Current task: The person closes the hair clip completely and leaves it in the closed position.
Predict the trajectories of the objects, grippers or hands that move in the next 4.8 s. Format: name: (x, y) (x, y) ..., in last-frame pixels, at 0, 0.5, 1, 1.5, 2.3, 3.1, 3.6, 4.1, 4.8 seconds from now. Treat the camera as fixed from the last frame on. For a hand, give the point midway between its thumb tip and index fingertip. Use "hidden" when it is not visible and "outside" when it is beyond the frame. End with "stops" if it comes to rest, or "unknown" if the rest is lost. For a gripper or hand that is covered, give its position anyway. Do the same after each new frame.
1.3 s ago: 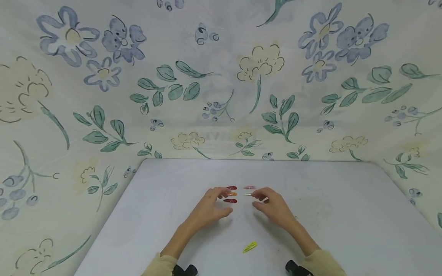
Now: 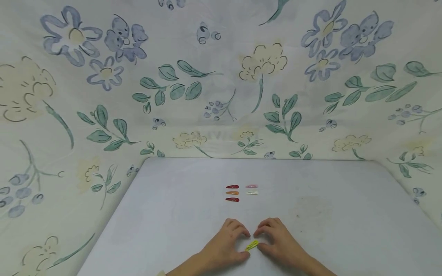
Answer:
yellow snap hair clip: (253, 245) (252, 245) (252, 245) (253, 244) (252, 231) (256, 206) (256, 191) (255, 188) (254, 186)
left hand: (237, 243) (239, 243) (237, 243) (237, 241) (237, 228) (241, 205) (243, 192) (242, 188) (240, 186)
right hand: (244, 239) (244, 241) (245, 242) (245, 242) (246, 230) (249, 206) (247, 192) (246, 187) (247, 185)

